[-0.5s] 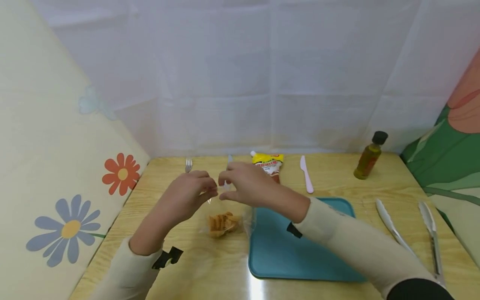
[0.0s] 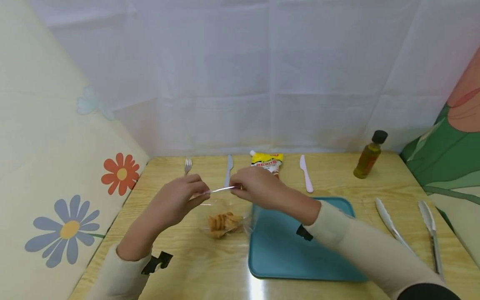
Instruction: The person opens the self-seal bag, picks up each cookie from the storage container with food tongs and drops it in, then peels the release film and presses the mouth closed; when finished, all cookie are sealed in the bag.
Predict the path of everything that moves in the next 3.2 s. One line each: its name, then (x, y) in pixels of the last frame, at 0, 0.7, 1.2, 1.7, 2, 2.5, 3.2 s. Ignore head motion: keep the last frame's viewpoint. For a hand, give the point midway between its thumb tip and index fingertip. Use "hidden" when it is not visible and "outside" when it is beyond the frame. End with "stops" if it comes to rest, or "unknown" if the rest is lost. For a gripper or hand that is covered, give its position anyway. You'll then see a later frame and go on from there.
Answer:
clear self-seal bag of cookies: (223, 213) (223, 213) (215, 222) (197, 261) (193, 273) (207, 252) (218, 236)
left hand: (195, 197) (174, 199) (157, 207) (129, 238) (123, 253) (151, 218) (183, 192)
right hand: (216, 192) (234, 189) (231, 203) (216, 238) (215, 255) (220, 219) (230, 191)

